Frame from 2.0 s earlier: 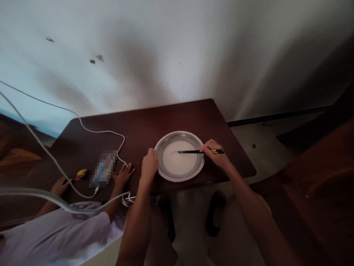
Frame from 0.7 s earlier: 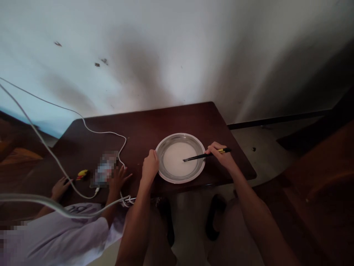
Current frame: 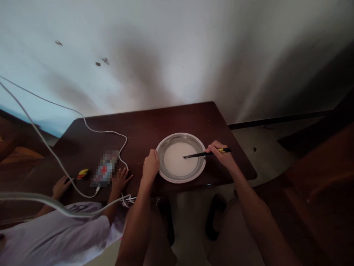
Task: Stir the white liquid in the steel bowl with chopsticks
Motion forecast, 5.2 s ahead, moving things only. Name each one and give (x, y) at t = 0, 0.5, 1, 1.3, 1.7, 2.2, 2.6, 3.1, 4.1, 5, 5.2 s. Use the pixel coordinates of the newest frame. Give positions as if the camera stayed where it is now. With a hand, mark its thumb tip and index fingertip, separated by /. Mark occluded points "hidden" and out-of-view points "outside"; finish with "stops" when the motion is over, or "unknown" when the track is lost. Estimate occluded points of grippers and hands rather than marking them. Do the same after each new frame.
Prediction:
black chopsticks with gold bands: (207, 154) (200, 159) (200, 154) (200, 159) (198, 156) (205, 152) (206, 154) (200, 157) (206, 155) (198, 154) (207, 154)
right hand: (208, 147)/(205, 154) (204, 152)/(202, 158) (203, 151)/(201, 155) (204, 152)/(202, 157) (202, 153)/(200, 157) (206, 148)/(204, 154) (206, 148)/(204, 154) (203, 151)/(201, 157) (206, 148)/(204, 154) (202, 151)/(200, 155) (208, 146)/(205, 154)

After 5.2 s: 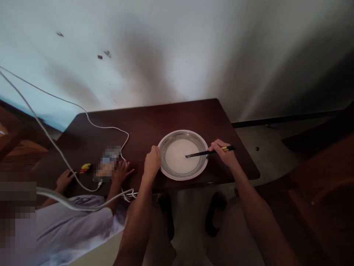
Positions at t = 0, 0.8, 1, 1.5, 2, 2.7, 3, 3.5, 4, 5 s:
black chopsticks with gold bands: (210, 152) (209, 154) (205, 151) (211, 152) (201, 155) (203, 156) (208, 155) (201, 154) (208, 151) (204, 151)
right hand: (211, 144)/(208, 152) (210, 146)/(207, 154) (208, 147)/(206, 152) (212, 144)/(209, 151) (205, 150)/(203, 155) (206, 150)/(204, 156) (209, 147)/(207, 154) (206, 151)/(203, 155) (210, 146)/(207, 152) (207, 149)/(204, 152)

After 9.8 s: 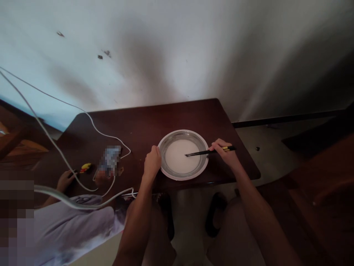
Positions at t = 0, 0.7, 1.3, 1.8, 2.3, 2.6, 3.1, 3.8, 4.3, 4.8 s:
black chopsticks with gold bands: (210, 151) (210, 151) (203, 153) (213, 150) (206, 155) (210, 153) (204, 152) (202, 155) (209, 150) (209, 154)

